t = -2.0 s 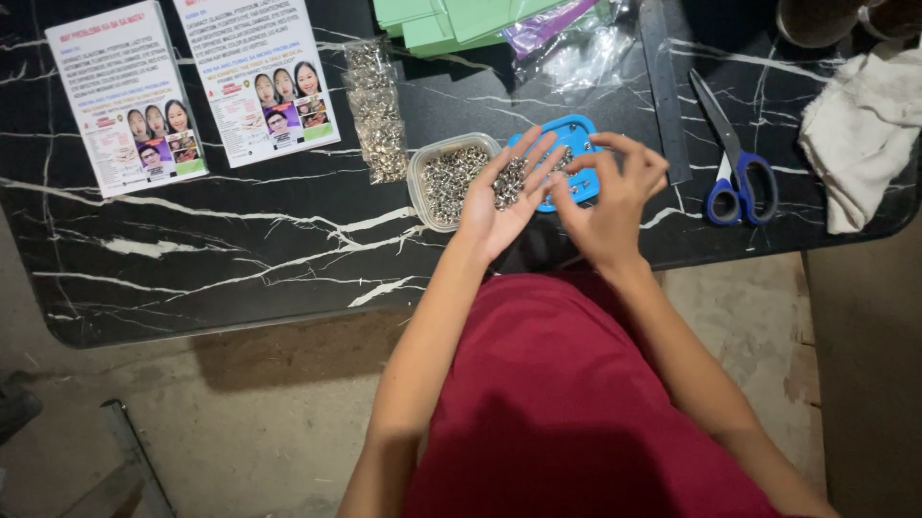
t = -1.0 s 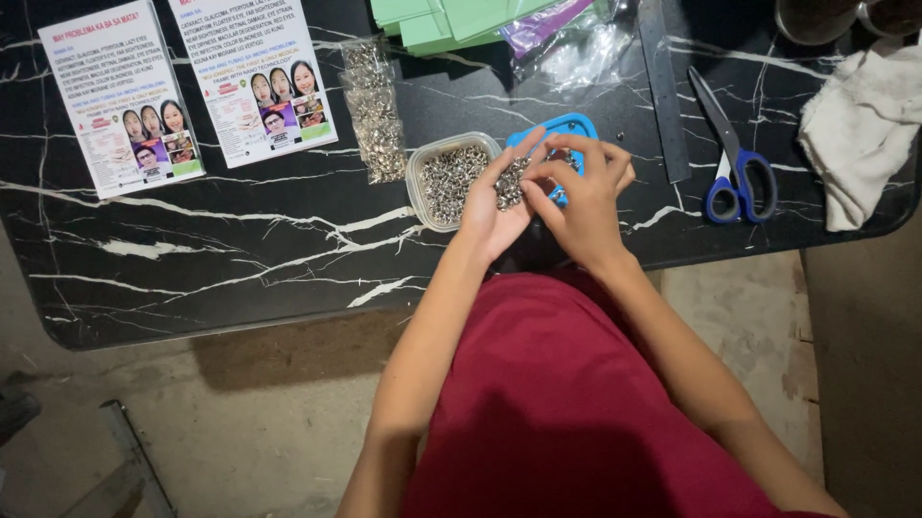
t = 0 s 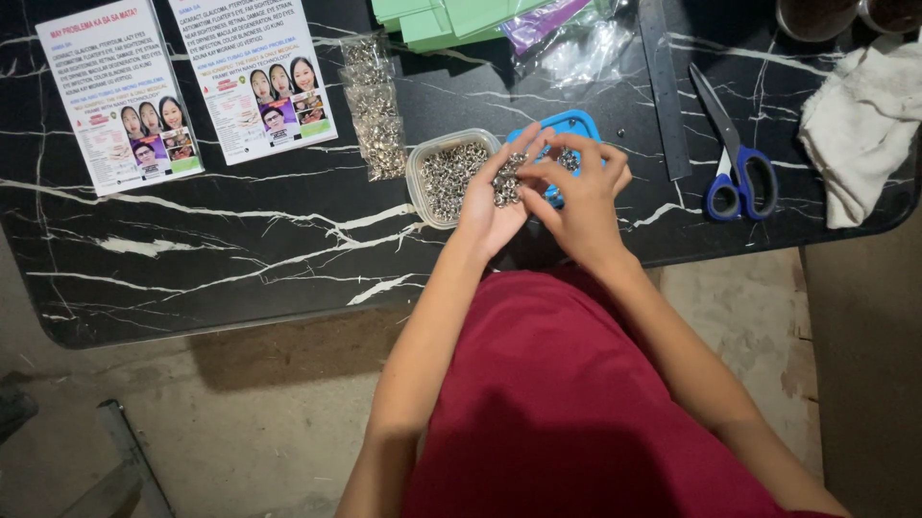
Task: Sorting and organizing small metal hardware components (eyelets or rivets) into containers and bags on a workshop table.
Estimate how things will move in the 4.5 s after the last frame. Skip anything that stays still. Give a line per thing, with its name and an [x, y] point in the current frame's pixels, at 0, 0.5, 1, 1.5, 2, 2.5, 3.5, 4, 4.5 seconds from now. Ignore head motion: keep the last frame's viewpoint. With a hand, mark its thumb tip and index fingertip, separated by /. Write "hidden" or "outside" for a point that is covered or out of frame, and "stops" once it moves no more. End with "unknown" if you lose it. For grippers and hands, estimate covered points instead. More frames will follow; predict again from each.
handful of small metal eyelets: [507, 180] [505, 180] [505, 182] [501, 178] [498, 177] [496, 176] [501, 175] [503, 172] [466, 161]
left hand: [506, 146]/[537, 126] [501, 146]/[535, 125] [504, 146]/[538, 125] [502, 146]/[533, 122] [495, 145]/[526, 121] [491, 141]/[523, 118] [500, 143]/[533, 121] [502, 139]/[535, 118] [461, 131]/[488, 104]
right hand: [523, 195]/[524, 176] [527, 195]/[536, 181] [521, 194]/[527, 184] [536, 183]/[549, 170] [554, 177]/[561, 171] [581, 154]/[589, 151] [536, 185]/[543, 173] [527, 195]/[534, 183] [540, 206]/[567, 139]

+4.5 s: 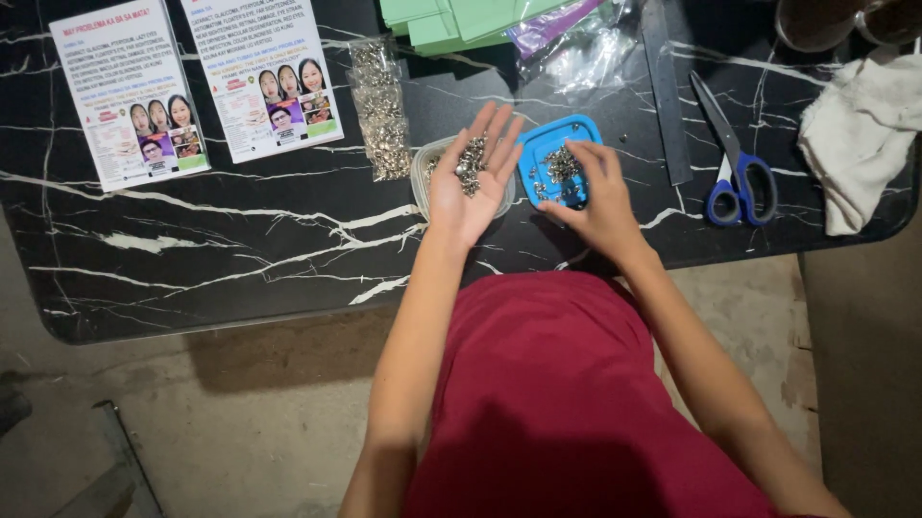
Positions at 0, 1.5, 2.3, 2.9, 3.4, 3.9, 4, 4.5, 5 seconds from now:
handful of small metal eyelets: [470, 163] [433, 166] [439, 173] [473, 164] [516, 163] [490, 176] [493, 178] [507, 173] [491, 163]
left hand: [466, 132]/[493, 107] [427, 136]/[451, 114] [438, 145]/[465, 122] [470, 131]/[503, 100] [508, 133]/[532, 103] [473, 129]/[489, 159] [479, 134]/[498, 149] [499, 138]/[535, 118] [474, 127]/[500, 103]
right hand: [542, 208]/[569, 143] [546, 184]/[551, 151] [608, 145]/[624, 127] [518, 170]/[522, 154] [543, 169]/[548, 151] [609, 162]/[605, 153] [605, 167]/[603, 158] [565, 160]/[571, 140] [540, 204]/[536, 190]

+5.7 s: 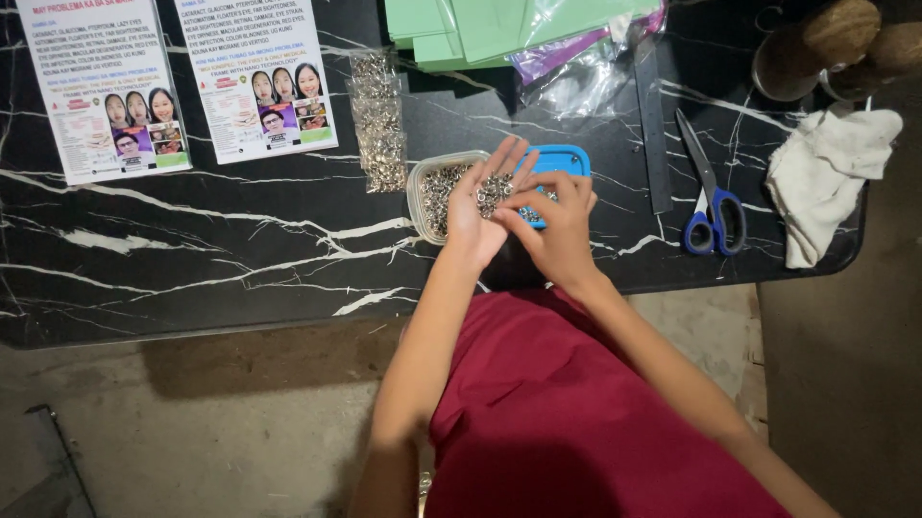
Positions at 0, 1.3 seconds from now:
right hand: [502, 220]/[508, 208] [527, 203]/[536, 195]

